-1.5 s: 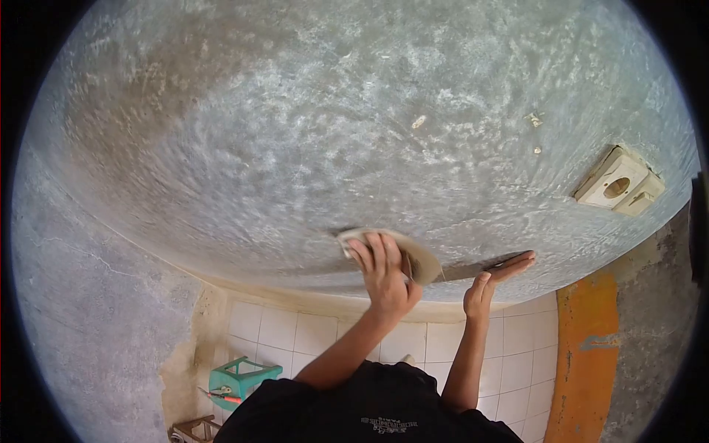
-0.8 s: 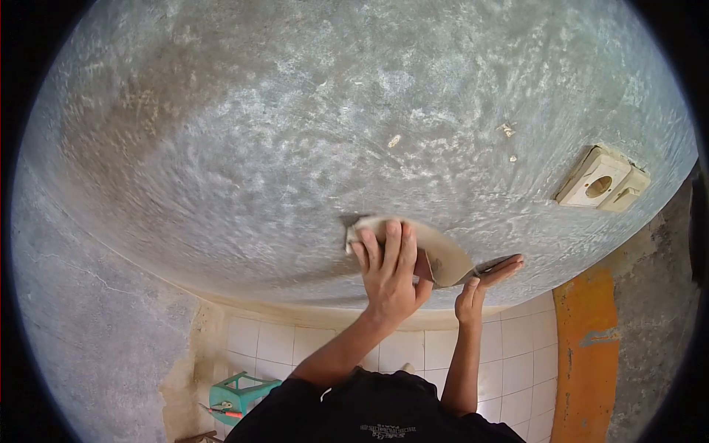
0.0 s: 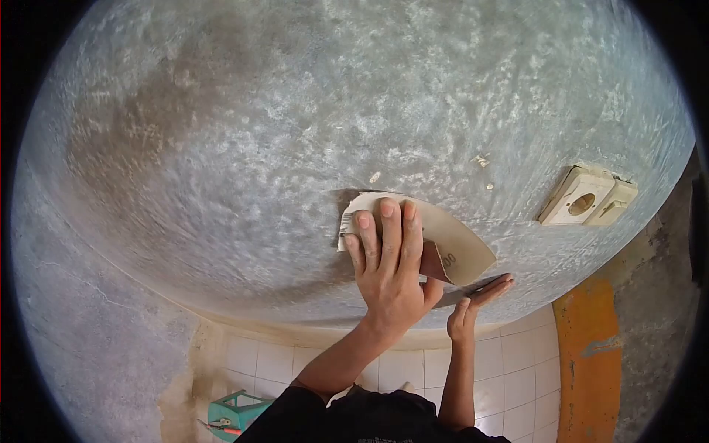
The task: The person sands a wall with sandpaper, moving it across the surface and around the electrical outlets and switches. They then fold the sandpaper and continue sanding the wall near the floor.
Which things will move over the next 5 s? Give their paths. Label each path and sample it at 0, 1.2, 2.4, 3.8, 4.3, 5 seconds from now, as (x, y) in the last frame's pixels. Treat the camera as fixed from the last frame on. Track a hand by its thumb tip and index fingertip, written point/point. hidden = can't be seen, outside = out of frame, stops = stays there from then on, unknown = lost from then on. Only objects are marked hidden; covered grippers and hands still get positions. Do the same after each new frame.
sandpaper sheet with beige backing: (419, 234) (447, 210) (449, 173) (490, 154) (495, 138) (471, 153)
left hand: (434, 255)/(402, 203) (468, 242)/(428, 176) (472, 196)/(437, 133) (497, 200)/(510, 119) (506, 190)/(512, 101) (489, 199)/(475, 119)
right hand: (466, 299)/(508, 281) (461, 300)/(508, 281) (459, 305)/(492, 276) (458, 300)/(493, 276) unknown

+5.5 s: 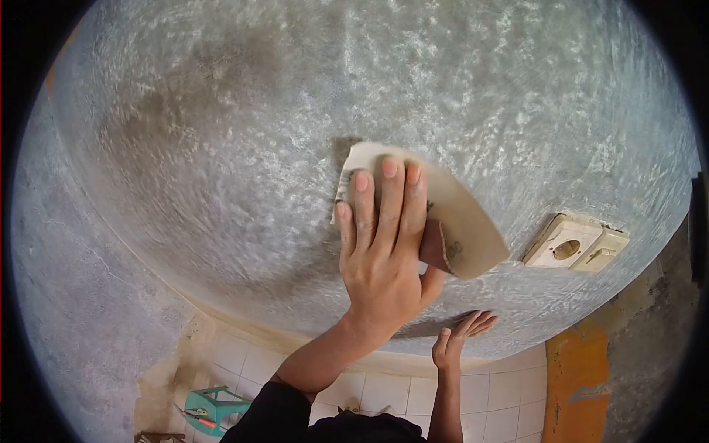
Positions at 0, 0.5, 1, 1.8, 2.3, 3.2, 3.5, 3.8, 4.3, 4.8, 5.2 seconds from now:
sandpaper sheet with beige backing: (422, 207) (399, 241) (426, 289) (420, 348) (499, 347) (416, 234) (401, 272) (399, 268) (418, 310) (471, 323) (490, 299)
left hand: (435, 242)/(411, 174) (414, 267)/(384, 212) (422, 308)/(420, 262) (384, 357)/(384, 349) (377, 348)/(386, 347) (317, 312)/(285, 285) (315, 315)/(288, 286) (310, 317)/(284, 287) (297, 324)/(276, 301) (366, 319)/(386, 341) (357, 309)/(394, 332)

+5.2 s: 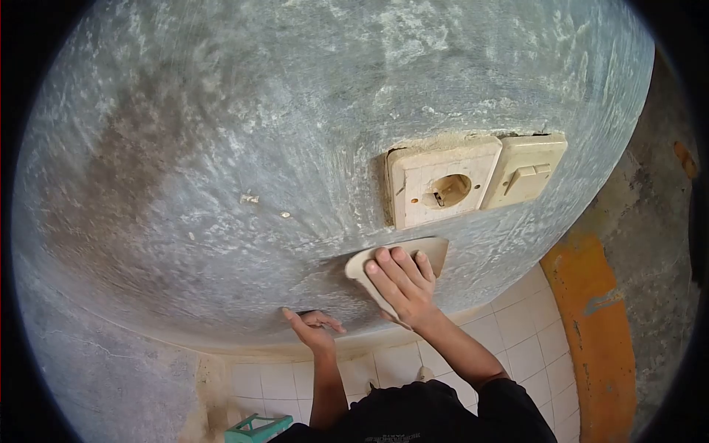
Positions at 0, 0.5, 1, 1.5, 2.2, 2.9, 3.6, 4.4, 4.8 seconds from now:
sandpaper sheet with beige backing: (397, 271) (412, 258) (410, 258) (388, 263) (378, 264) (368, 263) (364, 264) (391, 269) (399, 271)
right hand: (377, 288)/(367, 264) (388, 270)/(381, 247) (387, 277)/(380, 247) (369, 284)/(361, 254) (362, 287)/(352, 254) (361, 293)/(350, 251) (348, 294)/(339, 261) (385, 292)/(367, 271) (386, 299)/(377, 271)

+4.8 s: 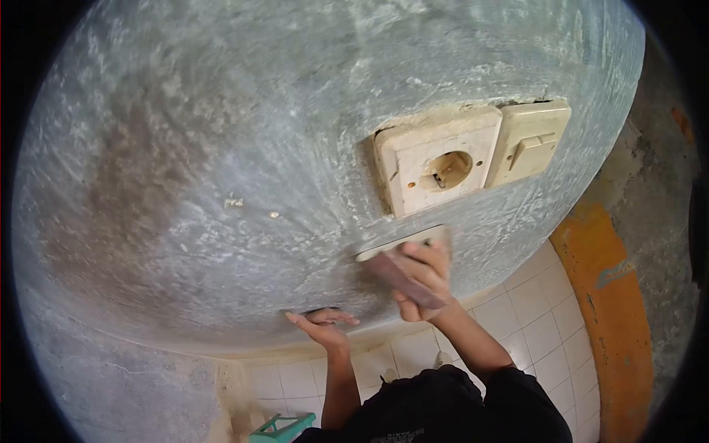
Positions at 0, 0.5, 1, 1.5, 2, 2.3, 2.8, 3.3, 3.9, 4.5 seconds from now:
sandpaper sheet with beige backing: (404, 261) (393, 273) (416, 270) (459, 255) (452, 259) (436, 262) (428, 267) (475, 263) (521, 244) (502, 250)
left hand: (287, 317)/(343, 320) (287, 317)/(344, 320) (289, 315)/(345, 321) (288, 313)/(344, 319) (289, 314)/(345, 320) (291, 312)/(343, 321) (292, 312)/(341, 321) (314, 312)/(352, 312) (413, 296)/(351, 301) (411, 296)/(348, 299)
right hand: (393, 291)/(381, 263) (390, 291)/(376, 270) (408, 289)/(395, 270) (442, 273)/(432, 247) (438, 274)/(426, 257) (428, 282)/(413, 262) (424, 292)/(413, 269) (465, 276)/(466, 256) (499, 253)/(504, 229) (482, 268)/(487, 238)

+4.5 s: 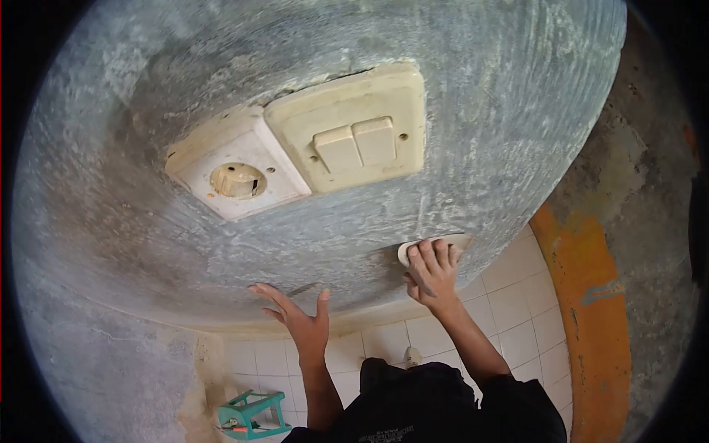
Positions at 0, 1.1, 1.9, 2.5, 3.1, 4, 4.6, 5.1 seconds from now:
sandpaper sheet with beige backing: (431, 258) (393, 229) (381, 228) (416, 221) (381, 238) (424, 236) (425, 239) (393, 236)
left hand: (324, 292)/(260, 285) (309, 295)/(260, 285) unknown
right hand: (406, 274)/(412, 243) (375, 246)/(364, 219) (372, 250)/(357, 219) (389, 243)/(386, 208) (383, 256)/(370, 223) (382, 253)/(386, 209) (382, 256)/(390, 218) (363, 249)/(370, 208)

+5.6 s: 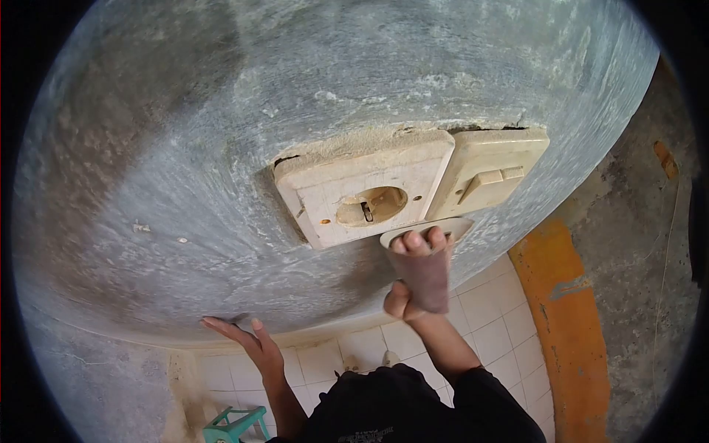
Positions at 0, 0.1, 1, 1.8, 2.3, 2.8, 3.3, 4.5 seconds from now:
sandpaper sheet with beige backing: (424, 260) (436, 261) (380, 287) (443, 267) (468, 270) (499, 259) (501, 258) (543, 224)
right hand: (396, 275)/(396, 235) (396, 274)/(391, 236) (348, 308)/(348, 274) (398, 282)/(401, 248) (442, 279)/(459, 245) (472, 262)/(496, 238) (481, 270)/(496, 241) (521, 230)/(541, 199)

